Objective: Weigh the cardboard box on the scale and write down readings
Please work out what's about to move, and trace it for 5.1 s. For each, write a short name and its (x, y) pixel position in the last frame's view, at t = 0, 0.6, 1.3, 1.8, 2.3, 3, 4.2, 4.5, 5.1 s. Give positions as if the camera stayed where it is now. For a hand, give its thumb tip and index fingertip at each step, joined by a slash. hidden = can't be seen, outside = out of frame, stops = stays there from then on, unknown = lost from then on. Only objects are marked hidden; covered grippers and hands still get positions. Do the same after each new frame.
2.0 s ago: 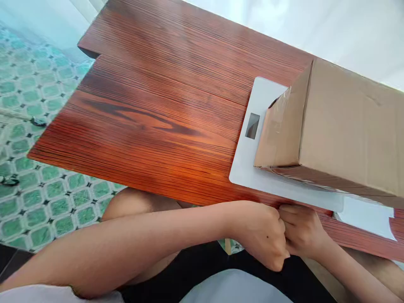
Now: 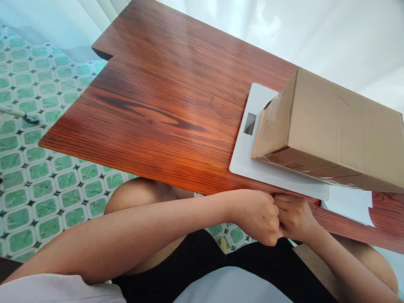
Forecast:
brown cardboard box: (326, 132) (326, 132) (326, 132) (326, 132) (326, 132) (323, 140) (330, 116) (287, 77) (175, 82)
left hand: (273, 224)/(258, 229) (278, 227)/(258, 225) (277, 236)/(257, 227) (299, 245)/(273, 236) (387, 174)/(387, 170) (306, 128)/(287, 92) (292, 91)/(266, 34) unknown
right hand: (271, 209)/(276, 222) (272, 211)/(274, 220) (274, 213)/(282, 221) (351, 204)/(343, 214) outside (393, 165)/(378, 140) (399, 145)/(381, 114) (378, 103)/(358, 70) (240, 89)/(241, 60)

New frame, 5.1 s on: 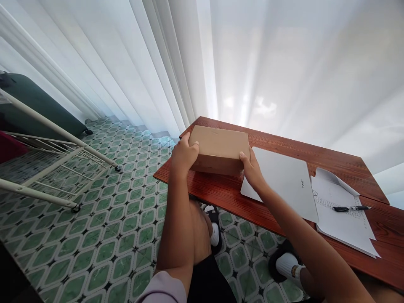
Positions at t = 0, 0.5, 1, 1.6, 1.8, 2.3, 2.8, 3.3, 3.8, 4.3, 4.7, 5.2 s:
black pen: (351, 209) (351, 209) (351, 209) (351, 209) (351, 209) (351, 209) (351, 209) (351, 209) (351, 209) (340, 208) (355, 202) (390, 221)
left hand: (197, 144)/(192, 133) (205, 149)/(191, 134) (203, 150)/(195, 136) (202, 150)/(199, 139) (210, 143)/(208, 130) (269, 163)/(272, 161) (294, 199)/(288, 204) (297, 199)/(293, 201) (360, 234)/(346, 233) (361, 254)/(357, 246) (356, 253)/(351, 248) (361, 252)/(356, 249)
right hand: (241, 151)/(242, 141) (240, 156)/(241, 147) (240, 158)/(242, 149) (238, 160)/(243, 149) (247, 158)/(250, 149) (289, 169)/(281, 178) (294, 204)/(297, 214) (305, 196)/(302, 195) (358, 198)/(350, 193) (356, 203)/(348, 201) (357, 202)/(351, 194) (350, 198)/(354, 210)

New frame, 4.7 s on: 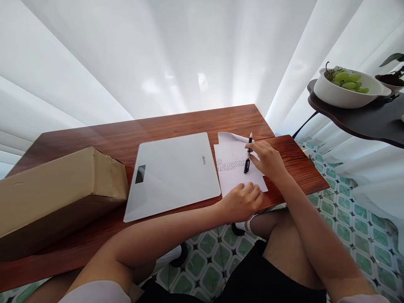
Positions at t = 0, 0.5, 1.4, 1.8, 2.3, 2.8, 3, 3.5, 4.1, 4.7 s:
black pen: (249, 154) (267, 161) (261, 163) (263, 160) (262, 160) (264, 161) (266, 162) (237, 154) (242, 151) (242, 151)
left hand: (256, 201)/(255, 196) (257, 200)/(256, 197) (258, 196)/(256, 197) (257, 196)/(255, 198) (256, 197)/(255, 198) (256, 196)/(255, 198) (256, 197)/(256, 196) (255, 197)/(255, 199) (260, 202)/(252, 203) (254, 216)/(240, 210)
right hand: (250, 154)/(246, 148) (240, 156)/(247, 164) (237, 160)/(245, 168) (238, 159)/(245, 168) (238, 160)/(246, 168) (238, 159)/(247, 168) (244, 152)/(249, 158) (246, 154)/(244, 147) (229, 147)/(227, 160) (220, 156)/(225, 168)

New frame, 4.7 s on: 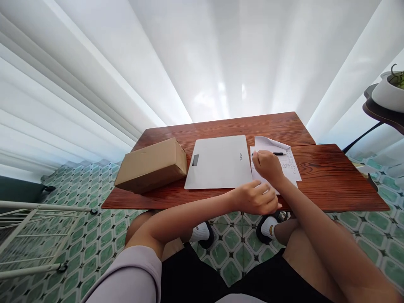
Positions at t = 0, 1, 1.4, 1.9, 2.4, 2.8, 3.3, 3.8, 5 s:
brown cardboard box: (151, 166) (151, 166) (151, 166) (158, 165) (163, 164) (164, 163) (159, 163) (155, 154) (206, 139)
left hand: (282, 206)/(269, 198) (126, 165)/(131, 157) (124, 166)/(122, 156) (117, 171)/(113, 163) (122, 171)/(122, 170) (123, 172)/(129, 175) (119, 173)/(123, 174) (115, 167)/(115, 164) (159, 156)/(160, 139)
right hand: (255, 153)/(258, 164) (251, 155)/(250, 162) (241, 162)/(237, 167) (181, 155)/(185, 150) (170, 159)/(179, 153) (173, 159)/(178, 154) (171, 159)/(175, 152) (166, 156)/(173, 145) (226, 158)/(230, 139)

